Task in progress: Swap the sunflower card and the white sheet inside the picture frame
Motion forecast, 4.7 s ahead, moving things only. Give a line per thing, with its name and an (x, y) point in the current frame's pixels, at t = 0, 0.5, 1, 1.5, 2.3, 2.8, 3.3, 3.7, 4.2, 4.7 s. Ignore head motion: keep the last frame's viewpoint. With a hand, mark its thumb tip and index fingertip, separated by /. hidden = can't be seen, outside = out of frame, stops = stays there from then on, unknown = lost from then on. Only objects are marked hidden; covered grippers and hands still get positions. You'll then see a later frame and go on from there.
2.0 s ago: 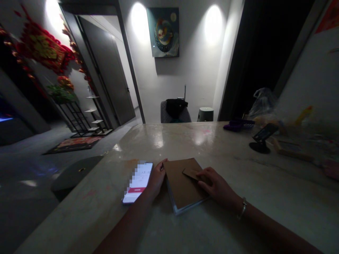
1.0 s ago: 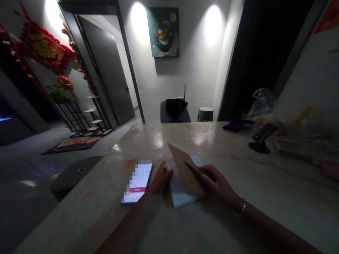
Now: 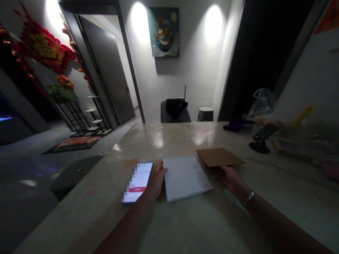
white picture frame: (186, 177) (186, 177) (190, 180) (191, 181) stops
sunflower card with white back: (186, 176) (186, 176) (190, 179) (192, 178) (189, 176) (194, 176) (197, 176) (192, 163) (188, 170) (190, 180)
left hand: (168, 169)/(166, 160) (167, 170)/(168, 160) (175, 171)/(178, 161) (180, 172)/(175, 161) (187, 177)/(177, 165) (190, 185)/(187, 167) (189, 181)/(188, 169) (181, 168)/(180, 160) (175, 168)/(173, 163) (175, 177)/(173, 166)
right hand: (219, 168)/(218, 166) (212, 166)/(211, 172) (200, 180)/(195, 177) (199, 183)/(194, 177) (197, 193)/(190, 178) (205, 176)/(190, 170) (202, 176)/(197, 161) (208, 171)/(203, 156) (205, 170)/(204, 159) (209, 178)/(204, 176)

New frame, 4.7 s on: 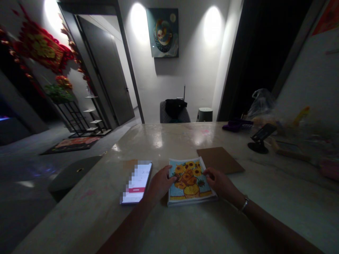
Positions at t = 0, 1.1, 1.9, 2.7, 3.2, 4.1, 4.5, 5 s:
brown backing board with stand: (219, 160) (219, 160) (219, 160) (216, 161) (213, 161) (206, 150) (191, 175) (189, 176)
white picture frame: (191, 183) (189, 181) (189, 181) (186, 181) (183, 182) (186, 181) stops
sunflower card with white back: (190, 180) (189, 180) (189, 180) (186, 180) (183, 182) (186, 180) (180, 188) (180, 188)
left hand: (175, 177)/(173, 166) (172, 178)/(171, 173) (170, 175)/(169, 168) (168, 176)/(168, 169) (168, 176)/(167, 170) (170, 174)/(168, 168) (168, 176)/(171, 175) (166, 178)/(170, 176)
right hand: (208, 178)/(203, 176) (207, 178)/(204, 174) (206, 176)/(203, 175) (224, 165)/(227, 158) (228, 158)/(229, 152) (214, 162)/(211, 161) (204, 188)/(194, 173) (205, 196)/(195, 176)

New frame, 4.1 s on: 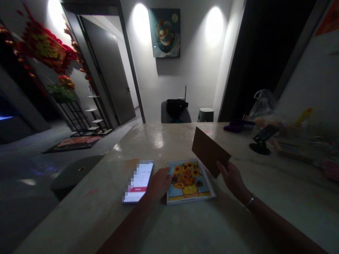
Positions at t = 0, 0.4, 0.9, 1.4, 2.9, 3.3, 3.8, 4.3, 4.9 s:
brown backing board with stand: (210, 151) (194, 176) (193, 177) (193, 177) (193, 178) (192, 178) (193, 175) (196, 183) (197, 184)
white picture frame: (189, 181) (190, 181) (190, 181) (190, 181) (192, 181) (192, 180) (193, 178) (195, 183) (197, 185)
sunflower card with white back: (189, 181) (183, 188) (183, 188) (183, 188) hidden hidden hidden hidden hidden
left hand: (172, 175)/(170, 168) (171, 176)/(174, 175) (169, 178)/(173, 176) (170, 175)/(173, 175) (172, 175)/(175, 169) (173, 174)/(175, 167) (174, 172)/(175, 165) (177, 167)/(178, 169) (178, 170)/(178, 171)
right hand: (218, 163)/(214, 162) (207, 188)/(197, 174) (208, 197)/(198, 176) (208, 175)/(207, 165) (208, 170)/(203, 164) (209, 170)/(203, 164) (210, 170)/(206, 160) (212, 164)/(207, 165) (212, 165)/(210, 167)

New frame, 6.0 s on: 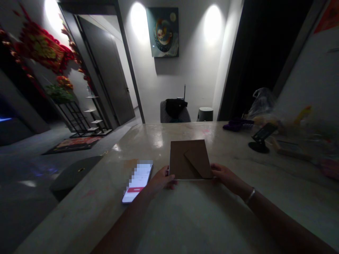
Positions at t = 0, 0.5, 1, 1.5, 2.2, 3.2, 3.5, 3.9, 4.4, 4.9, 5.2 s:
brown backing board with stand: (190, 159) (192, 163) (191, 172) (189, 172) (188, 172) (192, 175) (192, 175) (191, 174) (195, 157) hidden hidden
white picture frame: (190, 161) (192, 164) (191, 173) (189, 173) (188, 174) (192, 176) (192, 177) (191, 176) (193, 159) (200, 166) (193, 165)
sunflower card with white back: hidden hidden hidden hidden hidden hidden hidden hidden hidden (200, 166) (193, 164)
left hand: (177, 176)/(176, 168) (177, 177)/(176, 170) (175, 169)/(175, 170) (175, 168)/(175, 168) (173, 172)/(173, 165) (169, 171)/(174, 156) (170, 173)/(176, 160) (174, 170)/(171, 176) (169, 164)/(169, 159) (176, 167)/(177, 164) (177, 170)/(173, 162)
right hand: (207, 171)/(203, 170) (211, 164)/(206, 168) (207, 167)/(205, 170) (206, 170)/(204, 163) (204, 176)/(200, 170) (213, 169)/(210, 153) (212, 171)/(207, 156) (201, 185)/(196, 170) (208, 169)/(204, 161) (204, 171)/(198, 167) (196, 184)/(189, 181)

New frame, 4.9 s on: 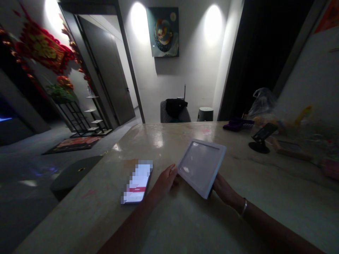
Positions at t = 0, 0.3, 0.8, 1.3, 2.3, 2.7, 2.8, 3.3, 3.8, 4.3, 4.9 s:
white picture frame: (201, 167) (194, 166) (189, 168) (192, 175) (193, 180) (193, 180) (193, 180) (193, 180) (191, 180) (191, 173) (196, 167)
sunflower card with white back: (201, 167) (194, 165) (189, 167) (192, 174) (193, 180) (193, 180) (193, 180) (193, 180) (191, 179) (191, 173) (196, 167)
left hand: (177, 169)/(177, 165) (178, 171)/(174, 163) (173, 172)/(171, 161) (171, 176)/(173, 162) (164, 159)/(171, 170) (167, 163)/(171, 178) (170, 166)/(172, 181) (168, 163)/(171, 178) (171, 171)/(172, 168) (173, 172)/(171, 164) (181, 176)/(181, 172)
right hand: (204, 172)/(198, 169) (197, 186)/(190, 182) (208, 171)/(203, 167) (211, 167)/(208, 167) (215, 163)/(215, 175) (219, 160)/(216, 174) (216, 163)/(215, 176) (215, 161)/(214, 173) (207, 172)/(206, 171) (207, 168)/(207, 164) (217, 162)/(211, 151)

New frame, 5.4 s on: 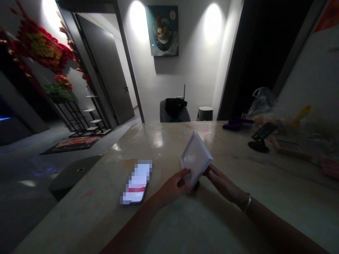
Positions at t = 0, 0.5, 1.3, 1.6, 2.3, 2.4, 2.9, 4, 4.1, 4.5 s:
brown backing board with stand: hidden (184, 165) (195, 178) (191, 180) (190, 185) (189, 184) (189, 183) (192, 176) stops
white picture frame: (195, 159) (182, 167) (195, 180) (191, 181) (190, 186) (189, 185) (189, 185) (192, 178) stops
left hand: (191, 187)/(191, 171) (167, 161)/(184, 165) (179, 173)/(183, 173) (174, 167)/(176, 165) (172, 166)/(172, 164) (172, 166)/(171, 162) (169, 162)/(170, 159) (177, 167)/(181, 167) stops
right hand: (209, 172)/(198, 162) (204, 178)/(194, 173) (207, 168)/(206, 161) (205, 171)/(203, 164) (198, 186)/(196, 170) (197, 187)/(195, 171) (196, 190)/(193, 172) (199, 182)/(196, 168) stops

